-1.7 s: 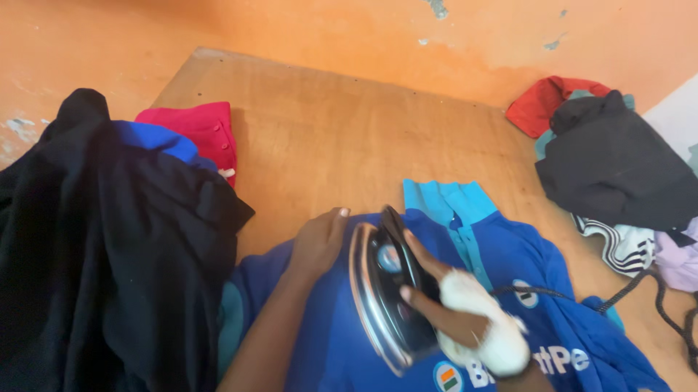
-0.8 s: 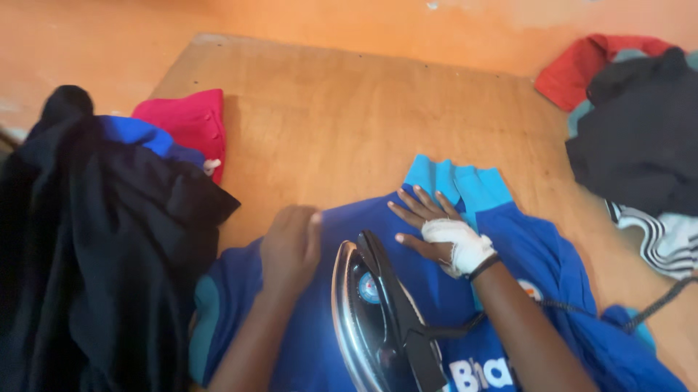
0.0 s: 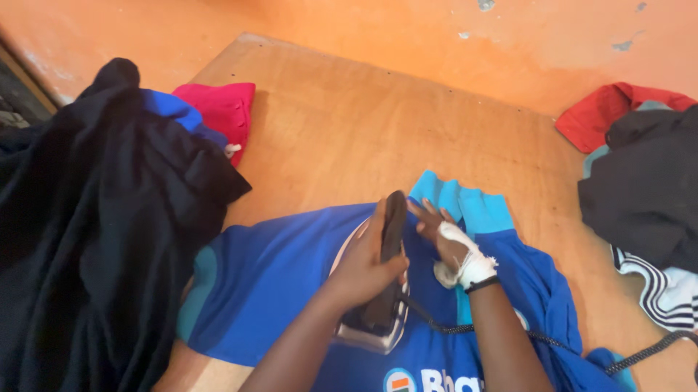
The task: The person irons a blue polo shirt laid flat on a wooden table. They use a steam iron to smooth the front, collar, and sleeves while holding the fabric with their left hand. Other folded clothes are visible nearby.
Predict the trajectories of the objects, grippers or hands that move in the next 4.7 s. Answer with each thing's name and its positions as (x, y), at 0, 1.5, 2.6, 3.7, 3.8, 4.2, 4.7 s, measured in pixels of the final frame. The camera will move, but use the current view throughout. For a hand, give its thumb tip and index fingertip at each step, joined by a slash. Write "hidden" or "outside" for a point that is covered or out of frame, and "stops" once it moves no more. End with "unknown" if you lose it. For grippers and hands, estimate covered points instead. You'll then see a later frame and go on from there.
black and chrome iron: (373, 283) (405, 275) (395, 261) (382, 272) (378, 290) (388, 281) (394, 280)
left hand: (403, 263)/(380, 194) (435, 255)/(428, 190) (424, 240)/(402, 180) (410, 246)/(392, 193) (408, 269)/(380, 210) (421, 261)/(416, 206) (430, 262)/(427, 211)
right hand: (417, 228)/(406, 210) (449, 212)/(428, 213) (438, 214)/(424, 206) (419, 226)/(412, 210) (420, 228)/(410, 206) (428, 230)/(418, 212) (440, 213)/(424, 199)

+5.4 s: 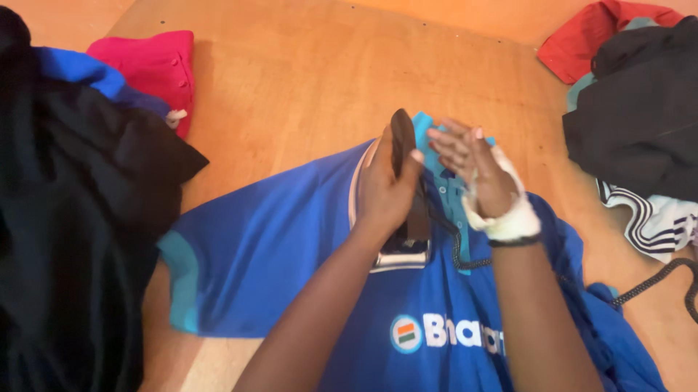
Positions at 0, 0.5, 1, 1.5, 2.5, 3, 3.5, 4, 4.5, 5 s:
black and chrome iron: (397, 201) (390, 204) (341, 262) (333, 188) (330, 194) (383, 228) (453, 232) (428, 262) (391, 211) (380, 222)
blue polo shirt with turquoise collar: (436, 285) (436, 285) (436, 285) (436, 285) (395, 279) (433, 311) (456, 326) (332, 276) stops
left hand: (417, 159)/(396, 124) (296, 190)/(302, 157) (289, 179)/(294, 147) (287, 183)/(296, 152) (314, 206)/(311, 191) (446, 382)/(455, 346) (500, 382)/(496, 362) (291, 225)/(272, 179) (308, 247)/(294, 192) (305, 252)/(286, 173)
right hand: (480, 129)/(443, 121) (378, 200)/(421, 132) (358, 267)/(371, 188) (334, 181)/(337, 101) (340, 166)/(306, 89) (394, 217)/(383, 154) (466, 222)/(479, 154) (444, 255)/(426, 184) (401, 195)/(398, 149) (391, 204)/(376, 176)

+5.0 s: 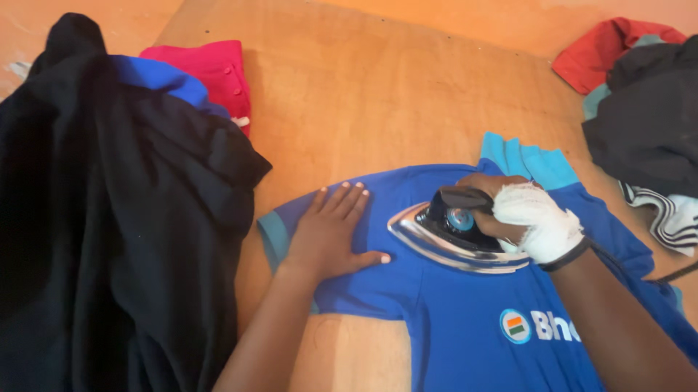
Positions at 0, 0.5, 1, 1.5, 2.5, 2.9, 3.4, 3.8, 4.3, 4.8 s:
black and chrome iron: (460, 233) (425, 238) (403, 210) (384, 210) (373, 243) (344, 219) (362, 255) (347, 229) (347, 226) (364, 241)
left hand: (385, 262)/(362, 189) (344, 196)/(325, 163) (328, 186)/(318, 161) (300, 181)/(307, 155) (242, 183)/(269, 153) (249, 183)/(266, 155) (247, 182)/(267, 155) (255, 176)/(268, 152) (275, 180)/(274, 157) (283, 172)/(279, 153)
right hand: (471, 216)/(454, 190) (442, 220)/(422, 202) (401, 190)/(417, 178) (373, 188)/(393, 178) (372, 226)/(378, 212) (334, 196)/(359, 198) (366, 235)/(370, 211) (341, 208)/(356, 199) (331, 208)/(355, 202) (345, 218)/(356, 206)

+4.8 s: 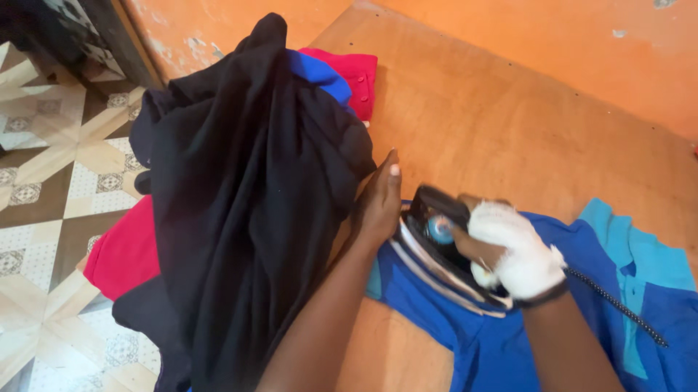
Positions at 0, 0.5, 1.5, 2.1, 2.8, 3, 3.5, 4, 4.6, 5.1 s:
black and chrome iron: (449, 255) (437, 222) (430, 231) (437, 243) (433, 272) (426, 256) (423, 284) (428, 305) (426, 305) (434, 261)
left hand: (394, 168)/(392, 150) (391, 170)/(393, 153) (372, 285)/(365, 243) (354, 298)/(347, 258) (358, 298)/(348, 260) (356, 296)/(347, 256) (350, 289)/(346, 257) (351, 283)/(345, 250) stops
right hand: (439, 227)/(451, 220) (428, 197)/(454, 207) (438, 209)/(449, 201) (440, 228)/(454, 214) (451, 257)/(444, 231) (442, 244)/(441, 218) (443, 281)/(436, 251) (451, 312)/(440, 277) (461, 314)/(444, 284) (447, 260)/(448, 232)

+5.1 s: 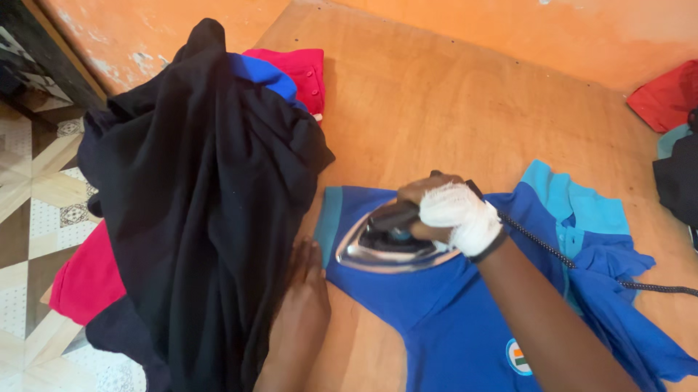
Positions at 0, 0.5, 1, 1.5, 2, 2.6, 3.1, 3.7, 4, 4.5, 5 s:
black and chrome iron: (395, 237) (393, 239) (401, 248) (400, 213) (394, 267) (406, 204) (419, 189) (550, 188) (517, 293) (501, 210) (494, 213)
blue polo shirt with turquoise collar: (537, 301) (537, 301) (537, 301) (537, 301) (537, 301) (537, 301) (537, 301) (506, 321) (497, 271) stops
left hand: (319, 273)/(312, 246) (320, 268)/(311, 240) (320, 272)/(311, 246) (323, 271)/(313, 243) (323, 274)/(313, 245) (323, 273)/(315, 246) (406, 204)/(374, 161) (368, 196)/(345, 163) (358, 186)/(352, 153) (427, 212)/(431, 181) (420, 190)/(433, 166)
right hand: (406, 234)/(404, 208) (415, 234)/(409, 209) (422, 247)/(410, 217) (404, 203)/(417, 185) (424, 273)/(413, 244) (403, 190)/(419, 177) (411, 174)/(429, 157) (548, 167)/(577, 155) (508, 266)/(519, 246) (503, 189)/(519, 174) (496, 195)/(505, 173)

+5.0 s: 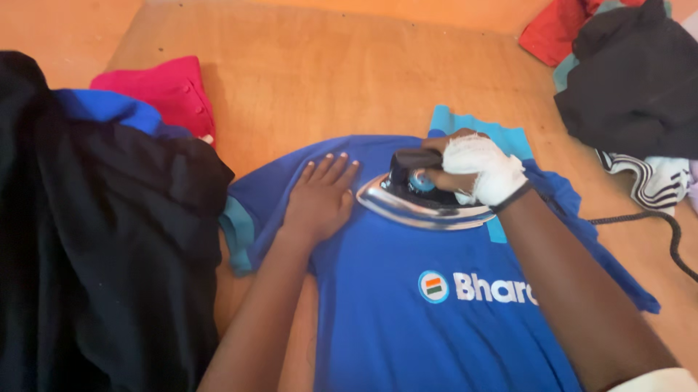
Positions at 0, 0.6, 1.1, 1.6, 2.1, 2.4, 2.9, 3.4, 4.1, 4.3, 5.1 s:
black and chrome iron: (425, 196) (414, 214) (419, 180) (413, 273) (409, 238) (397, 207) (417, 247) (426, 223) (406, 193) (414, 181) (414, 181)
blue polo shirt with turquoise collar: (456, 253) (456, 253) (456, 253) (456, 253) (456, 253) (456, 253) (456, 253) (456, 253) (456, 253) (456, 253) (471, 219)
left hand: (348, 192)/(353, 162) (345, 188)/(346, 163) (337, 192)/(333, 163) (341, 203)/(362, 170) (350, 194)/(349, 170) (351, 191)/(347, 167) (350, 194)/(342, 164) (345, 183)/(335, 154) (343, 181)/(327, 157) (346, 186)/(329, 159) (382, 176)/(356, 138)
right hand: (421, 178)/(424, 153) (418, 196)/(425, 176) (403, 161)/(413, 141) (379, 228)/(391, 157) (409, 212)/(413, 154) (385, 176)/(395, 119) (420, 216)/(427, 163) (413, 190)/(405, 130) (397, 161)/(408, 118) (489, 197)/(494, 168) (495, 166)/(493, 129)

